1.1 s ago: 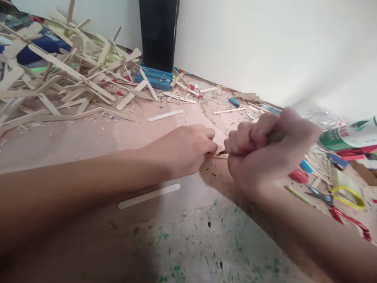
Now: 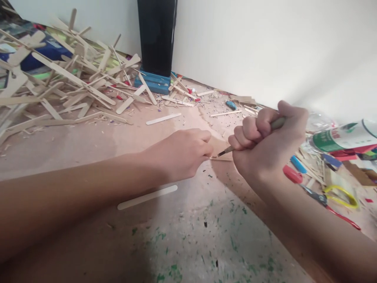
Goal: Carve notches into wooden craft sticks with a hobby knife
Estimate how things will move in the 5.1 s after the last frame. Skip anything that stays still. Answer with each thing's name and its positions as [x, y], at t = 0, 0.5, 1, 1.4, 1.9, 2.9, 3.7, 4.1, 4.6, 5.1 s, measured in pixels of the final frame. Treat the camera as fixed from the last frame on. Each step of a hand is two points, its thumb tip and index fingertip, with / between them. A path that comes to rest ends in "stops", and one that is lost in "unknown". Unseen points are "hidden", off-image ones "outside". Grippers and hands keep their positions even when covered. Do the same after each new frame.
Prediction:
hobby knife with olive-grey handle: [254, 136] [251, 139] [248, 149] [248, 148] [254, 137] [292, 115] [260, 171] [244, 179] [235, 180] [245, 179]
notched wooden craft stick: [217, 160] [214, 159] [215, 161] [215, 160] [221, 159] hidden [225, 213] [210, 208] stops
left hand: [204, 155]/[201, 163] [205, 155]/[201, 163] [203, 155]/[200, 165] [202, 155]/[200, 166] [205, 156]/[202, 165] [291, 115]/[300, 139] [195, 190]/[199, 196] [189, 186]/[199, 193] [188, 184]/[201, 191] [189, 185]/[199, 194]
right hand: [273, 103]/[273, 137] [265, 105]/[266, 143] [265, 115]/[263, 153] [273, 110]/[264, 152] [291, 88]/[272, 141] [329, 55]/[301, 123] [288, 122]/[311, 187] [242, 148]/[276, 201] [228, 142]/[259, 211] unknown

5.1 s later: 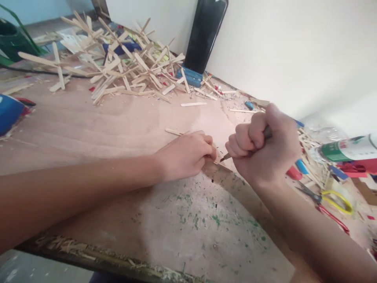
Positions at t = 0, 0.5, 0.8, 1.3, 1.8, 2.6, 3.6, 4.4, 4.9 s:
hobby knife with olive-grey handle: [250, 143] [241, 130] [242, 136] [244, 145] stops
notched wooden craft stick: [219, 164] [250, 204] [250, 204] [250, 204] [241, 191] [238, 194] [221, 146] stops
flat wooden craft stick: [180, 154] [180, 154] [180, 154] [180, 154] [180, 154] [183, 168] [181, 161] hidden hidden
left hand: [205, 155]/[211, 164] [222, 186]/[213, 189] [230, 227]/[220, 222] [182, 153]/[185, 167] unknown
right hand: [260, 97]/[265, 148] [225, 123]/[226, 124] [228, 143]/[228, 137] [259, 212]/[257, 216] [239, 197]/[238, 198] [234, 192]/[234, 184] [239, 185]/[240, 178] [234, 197]/[237, 194] [234, 198]/[237, 195]

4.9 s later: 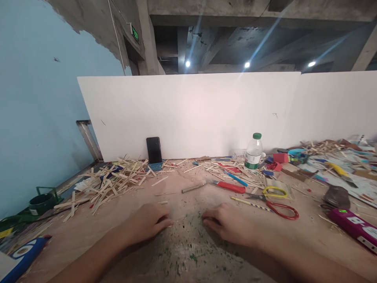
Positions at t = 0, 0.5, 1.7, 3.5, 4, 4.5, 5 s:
hobby knife with olive-grey handle: [194, 187] [194, 187] [193, 190] [216, 202] [216, 205] [218, 208] [219, 201]
flat wooden craft stick: hidden hidden [171, 226] [185, 230] [197, 227] [195, 223] [196, 224]
left hand: [172, 224]/[163, 224] [172, 223]/[163, 225] [172, 224]/[170, 231] [181, 227]/[183, 237] [181, 235]/[195, 240] [184, 219]/[188, 226] [183, 220]/[185, 226]
right hand: [201, 228]/[205, 225] [202, 230]/[206, 226] [191, 198]/[190, 188] [200, 207]/[200, 205] [198, 208]/[199, 207] [199, 216]/[201, 218] [202, 204]/[204, 208]

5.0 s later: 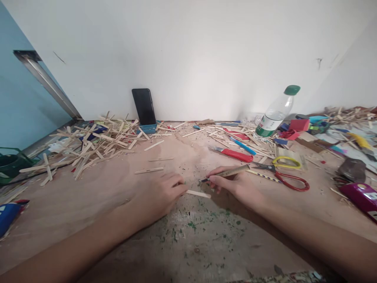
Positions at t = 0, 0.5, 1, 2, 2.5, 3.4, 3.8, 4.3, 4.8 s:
hobby knife with olive-grey handle: [227, 173] [228, 171] [226, 177] [219, 177] [218, 176] [218, 176] [219, 178] [221, 177] [223, 176]
left hand: [182, 189]/[185, 194] [186, 187]/[188, 196] [182, 194]/[189, 198] [179, 199]/[187, 198] [178, 196]/[186, 201] [180, 197]/[186, 199] [184, 200]/[185, 200] stops
right hand: [206, 175]/[207, 178] [207, 173]/[207, 175] [201, 184]/[203, 184] [196, 185]/[203, 189] [196, 185]/[202, 188] [196, 186]/[202, 191] [197, 186]/[202, 191] [196, 185]/[204, 189] [199, 183]/[205, 188]

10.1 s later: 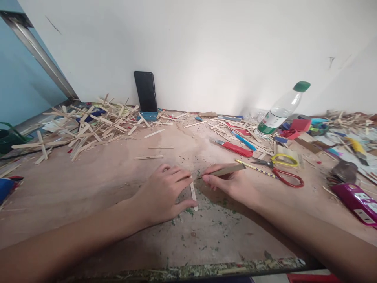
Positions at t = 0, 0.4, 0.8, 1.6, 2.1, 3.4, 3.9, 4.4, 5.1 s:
hobby knife with olive-grey handle: [223, 171] [225, 172] [225, 173] [223, 172] [219, 173] [218, 175] [218, 175] [217, 177] [218, 179]
right hand: [200, 176]/[202, 178] [202, 176]/[203, 178] [201, 176]/[204, 180] [201, 177]/[203, 180] [196, 178]/[199, 181] [195, 181]/[198, 184] [196, 180]/[199, 184] [194, 185]/[200, 190] [195, 184]/[200, 189]

